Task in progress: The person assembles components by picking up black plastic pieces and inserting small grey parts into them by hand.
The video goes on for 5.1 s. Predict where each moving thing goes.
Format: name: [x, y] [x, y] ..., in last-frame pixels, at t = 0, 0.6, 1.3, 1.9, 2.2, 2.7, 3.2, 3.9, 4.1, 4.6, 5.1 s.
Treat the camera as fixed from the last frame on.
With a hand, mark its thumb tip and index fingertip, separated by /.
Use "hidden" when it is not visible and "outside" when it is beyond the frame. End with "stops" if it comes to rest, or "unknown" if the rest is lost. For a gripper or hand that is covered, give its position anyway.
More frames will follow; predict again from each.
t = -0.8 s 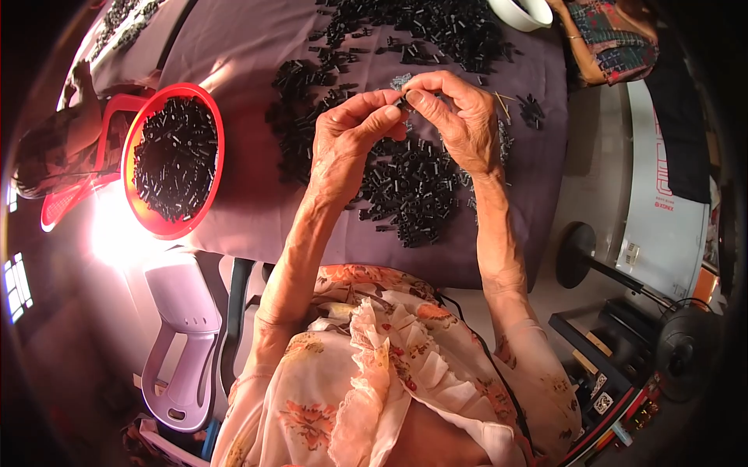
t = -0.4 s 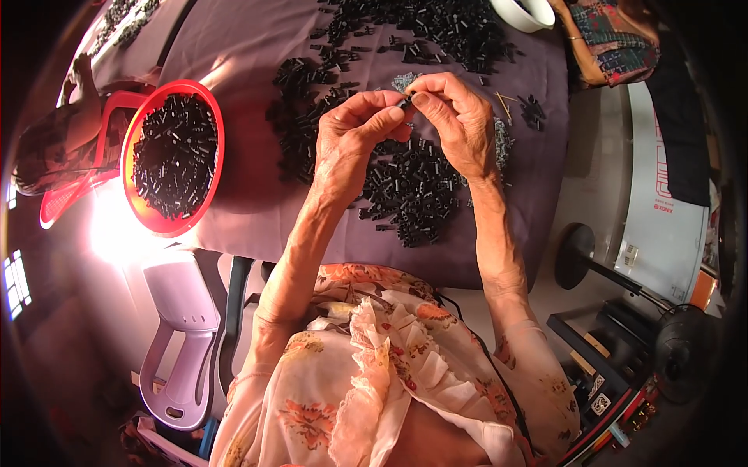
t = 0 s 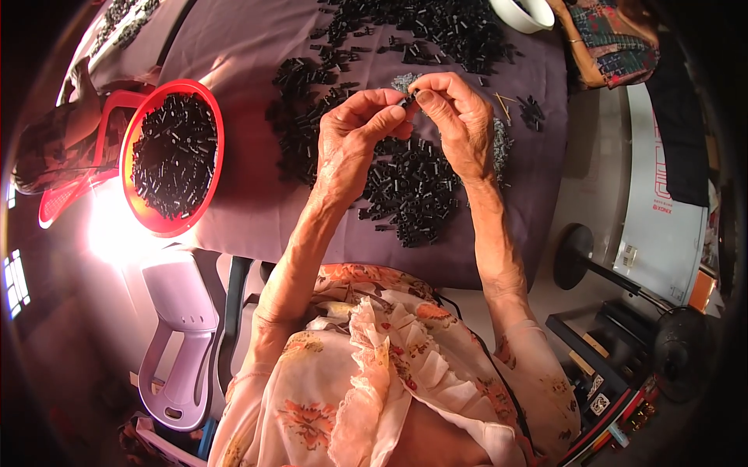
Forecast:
black plastic piece: [406, 103] [406, 102] [405, 102] [406, 107] [407, 110] [411, 114] [412, 117] [410, 107] [412, 110] stops
left hand: [401, 108]/[403, 99] [403, 110]/[403, 99] [401, 111]/[402, 99] [401, 115]/[404, 103] [402, 117]/[404, 106] [409, 122]/[409, 110] [410, 122]/[412, 113] [402, 110]/[409, 110] [395, 105]/[411, 109] [395, 106]/[414, 112] [396, 113]/[414, 120]
right hand: [419, 91]/[415, 89] [420, 90]/[414, 90] [420, 91]/[415, 90] [417, 95]/[419, 92] [419, 102]/[423, 99] [425, 108]/[428, 105] [422, 111]/[424, 107] [411, 123]/[415, 96] [409, 121]/[417, 100] [405, 126]/[418, 115] [408, 130]/[412, 101]

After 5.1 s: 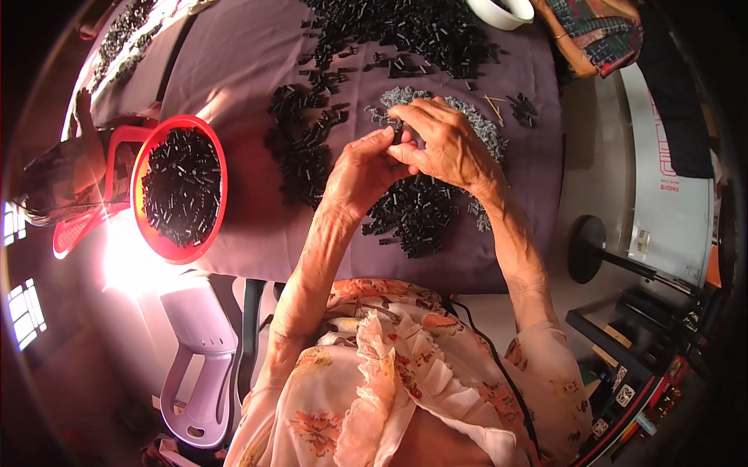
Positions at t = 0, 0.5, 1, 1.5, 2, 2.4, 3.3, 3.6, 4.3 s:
black plastic piece: hidden hidden hidden hidden hidden [342, 117] [365, 110] [377, 126] [374, 130]
left hand: [385, 131]/[403, 136] [386, 131]/[404, 136] [385, 133]/[401, 137] [200, 165]/[195, 156] [259, 154]/[253, 143] [338, 117]/[335, 110] [362, 113]/[366, 108] [375, 129]/[379, 123] [367, 130]/[376, 127]
right hand: [398, 146]/[398, 119] [401, 149]/[408, 135] [400, 152]/[407, 138] [379, 110]/[380, 107] [378, 120]/[382, 120] [382, 118]/[382, 114] [390, 112]/[385, 106] [393, 117]/[387, 110] [395, 124]/[391, 116]

